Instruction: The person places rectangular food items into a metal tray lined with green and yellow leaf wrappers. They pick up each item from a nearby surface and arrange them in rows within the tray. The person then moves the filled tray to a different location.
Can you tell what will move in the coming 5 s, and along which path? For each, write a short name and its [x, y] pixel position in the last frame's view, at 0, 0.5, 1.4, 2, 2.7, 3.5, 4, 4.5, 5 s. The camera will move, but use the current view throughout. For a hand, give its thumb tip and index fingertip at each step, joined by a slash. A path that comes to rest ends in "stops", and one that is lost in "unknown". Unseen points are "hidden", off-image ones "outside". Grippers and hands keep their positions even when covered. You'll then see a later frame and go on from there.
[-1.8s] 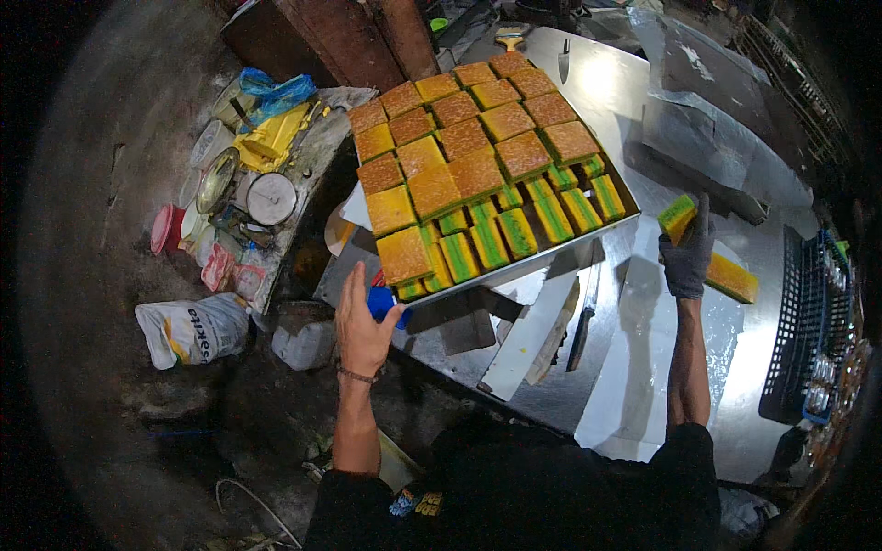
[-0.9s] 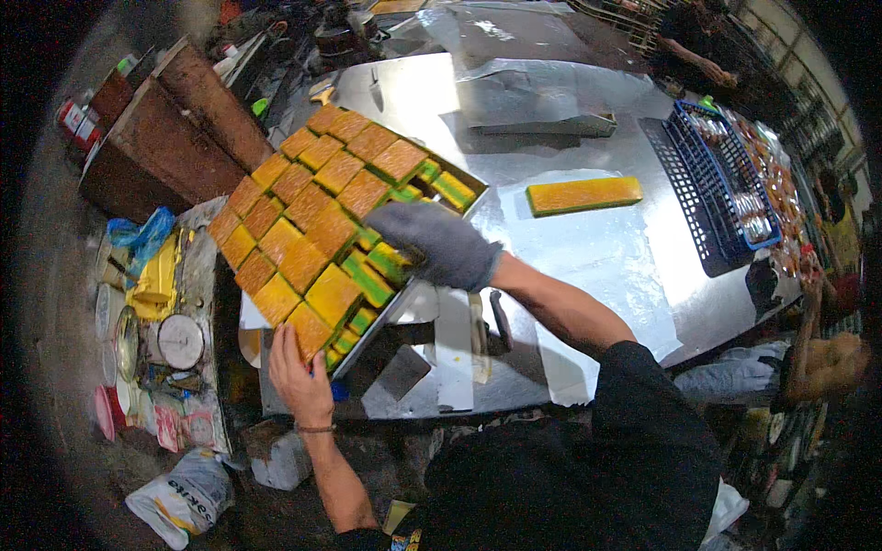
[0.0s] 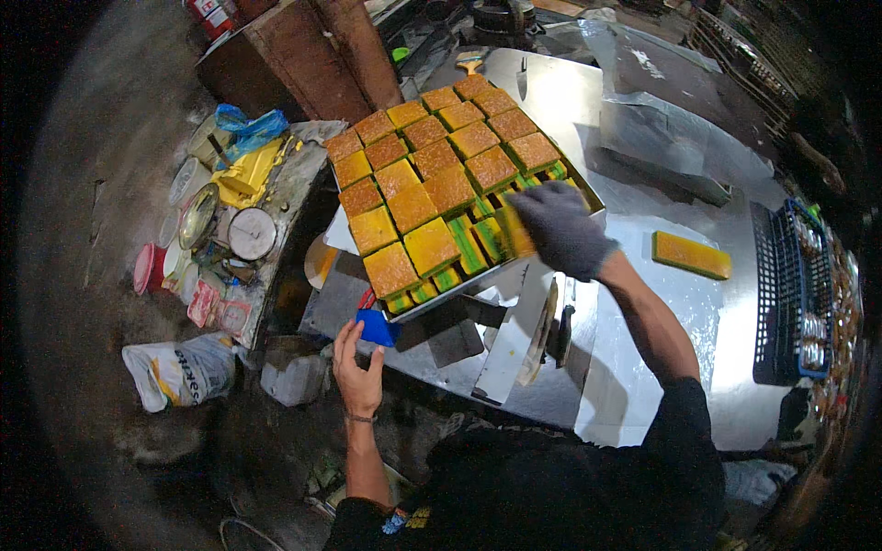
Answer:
yellow-green cake square: [514, 229] [475, 226] stops
yellow-green cake square: hidden hidden [633, 211] [512, 211] stops
yellow-green cake square: hidden hidden hidden hidden [684, 255] [546, 192] [552, 188] stops
yellow-green cake square: hidden hidden hidden hidden hidden [714, 254] [713, 259] [704, 261] [737, 258]
yellow-green cake square: hidden hidden hidden hidden hidden [699, 250] [700, 256] [696, 260] [730, 255]
left hand: [377, 350]/[360, 324] [356, 363]/[341, 341] [372, 374]/[359, 353] [356, 379]/[341, 357] [371, 391]/[355, 368] [362, 396]/[346, 375] [364, 421]/[348, 406] [376, 436]/[356, 424] [396, 384]/[378, 365]
right hand: [535, 229]/[514, 195] [490, 235]/[462, 201] [641, 229]/[641, 185] [520, 219]/[496, 189] [677, 252]/[685, 228] [561, 204]/[536, 173] [709, 271]/[720, 246] [697, 276]/[706, 247] [717, 273]/[740, 247]

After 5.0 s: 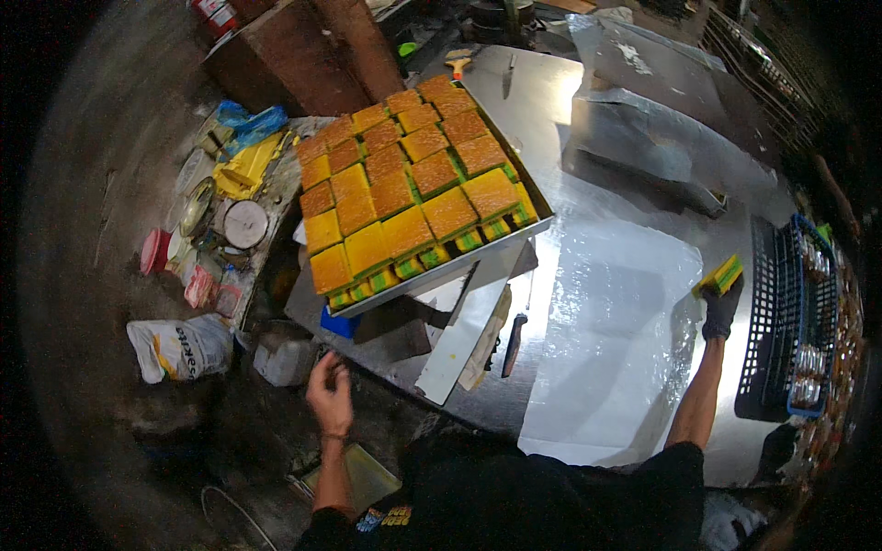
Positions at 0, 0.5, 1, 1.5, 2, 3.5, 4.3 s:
yellow-green cake square: [725, 278] [547, 362] [478, 364] [413, 179] [428, 157] [413, 158] [413, 158]
yellow-green cake square: [715, 274] [529, 361] [395, 374] [303, 350] [292, 344] [272, 290] [333, 176]
left hand: [344, 374]/[330, 354] [551, 365]/[553, 344] [388, 375]/[435, 351] [282, 354]/[321, 327] [272, 352]/[306, 326] [258, 310]/[325, 273] [242, 337]/[282, 302]
right hand: [702, 292]/[732, 266] [543, 395]/[556, 326] [479, 396]/[496, 306] [438, 208]/[419, 139] [446, 178]/[411, 131] [300, 313]/[261, 247] [338, 183]/[326, 150]

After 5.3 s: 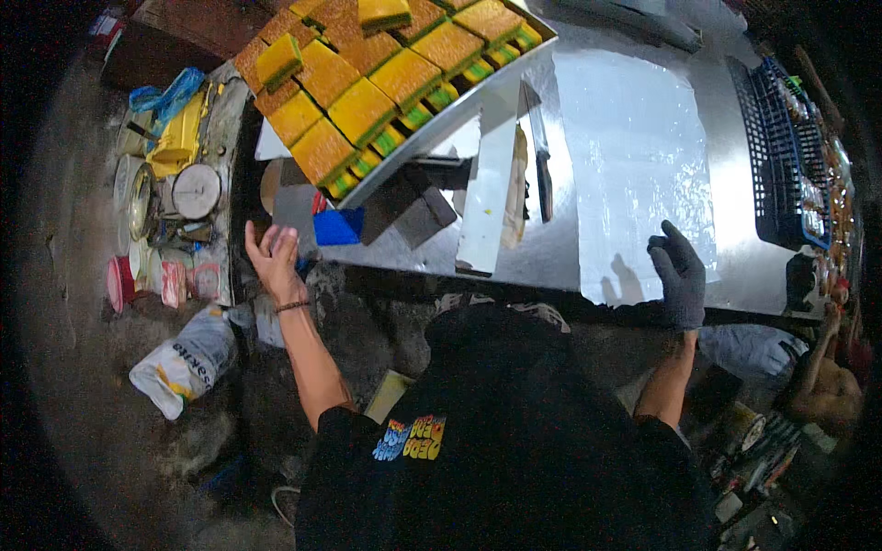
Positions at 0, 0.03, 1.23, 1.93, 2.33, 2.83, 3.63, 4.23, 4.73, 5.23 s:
metal tray of layered cakes: [379, 62] [379, 62] [379, 62] [379, 62] [379, 62] [379, 51] [381, 54] [387, 43] [387, 41] [393, 48]
yellow-green cake square: [383, 11] [383, 11] [383, 11] outside outside stops
yellow-green cake square: [278, 59] [278, 59] [278, 59] [274, 46] [272, 26] stops
left hand: [279, 233]/[262, 227] [281, 232]/[264, 226] [288, 174]/[298, 164] [287, 68]/[255, 37] [243, 118]/[254, 115] [281, 140]/[291, 138] [278, 150]/[288, 143] [281, 124]/[300, 114] [280, 121]/[302, 109] [278, 136]/[298, 124]
right hand: [653, 254]/[662, 227] [658, 253]/[666, 227] [579, 65]/[578, 55] [419, 4]/outside outside outside outside/[481, 3] outside outside outside/[494, 16]

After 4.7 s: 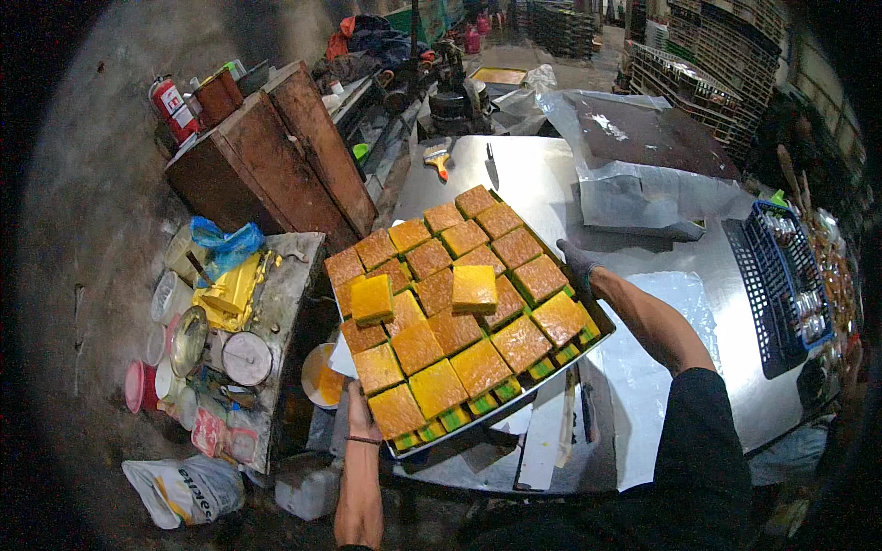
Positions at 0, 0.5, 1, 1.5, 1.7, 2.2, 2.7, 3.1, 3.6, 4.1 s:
metal tray of layered cakes: [462, 317] [472, 333] [512, 377] [568, 396] [585, 416] [626, 474] outside outside outside outside
left hand: [357, 376]/[378, 368] [359, 396]/[377, 386] [368, 366]/[384, 364] [444, 319]/[456, 326] [456, 312]/[468, 321] [599, 346]/[598, 360] [666, 450]/[652, 459] [686, 489]/[673, 495] [685, 475]/[671, 483] [683, 476]/[668, 486]
right hand: [554, 234]/[536, 263] [590, 265]/[556, 295] [651, 404]/[616, 404] [653, 478]/[639, 463] [646, 514]/[638, 498] outside outside outside outside outside

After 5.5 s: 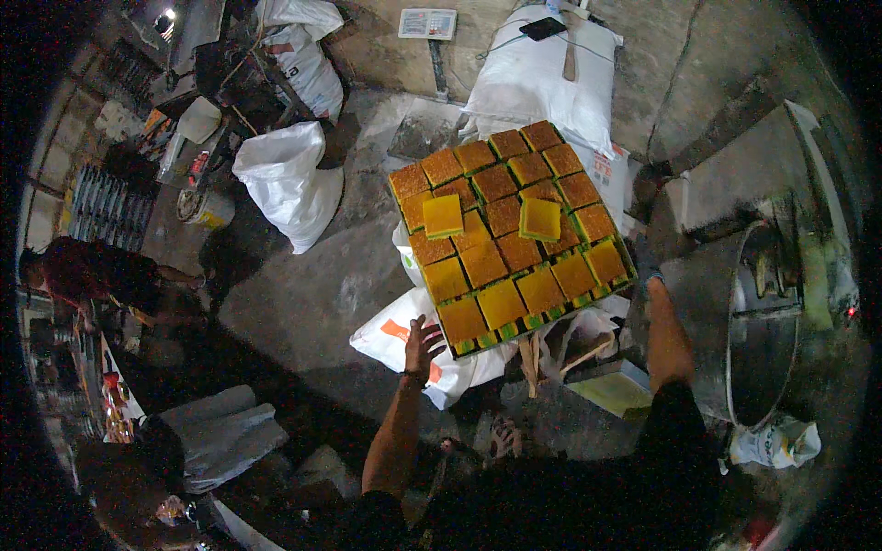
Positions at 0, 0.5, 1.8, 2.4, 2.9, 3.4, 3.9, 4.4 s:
metal tray of layered cakes: [507, 237] [504, 255] stops
left hand: [409, 324]/[423, 318] [409, 467]/[402, 469] [427, 479]/[405, 470] [445, 459]/[417, 445] [448, 482]/[423, 473] [458, 485]/[432, 475] [452, 483]/[426, 474] [451, 480]/[427, 470]
right hand: [628, 238]/[626, 252] [598, 369]/[605, 373] [552, 389]/[556, 364] [547, 316]/[534, 281] [528, 315]/[507, 280] [525, 312]/[507, 279] [514, 321]/[501, 286] [546, 311]/[526, 273]

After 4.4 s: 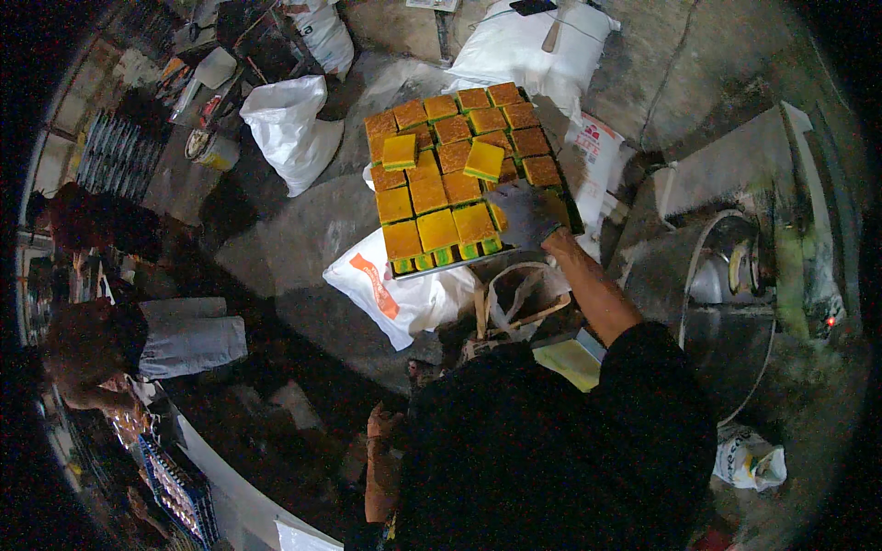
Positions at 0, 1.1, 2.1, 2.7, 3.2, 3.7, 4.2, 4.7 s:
glossy white paper sheet: [306, 539] [306, 539] [306, 539] [306, 539] outside outside outside [303, 506]
left hand: [403, 414]/[383, 403] [405, 415]/[382, 401] [398, 397]/[362, 391] [407, 502]/[414, 493] [376, 519]/[378, 512] [363, 503]/[372, 495] [333, 518]/[341, 508] outside
right hand: [500, 235]/[483, 197] [523, 207]/[548, 175] [414, 364]/[392, 337] [375, 381]/[369, 368] [372, 467]/[367, 454] [392, 415]/[387, 405] [372, 374]/[367, 366] [315, 402]/[309, 394]

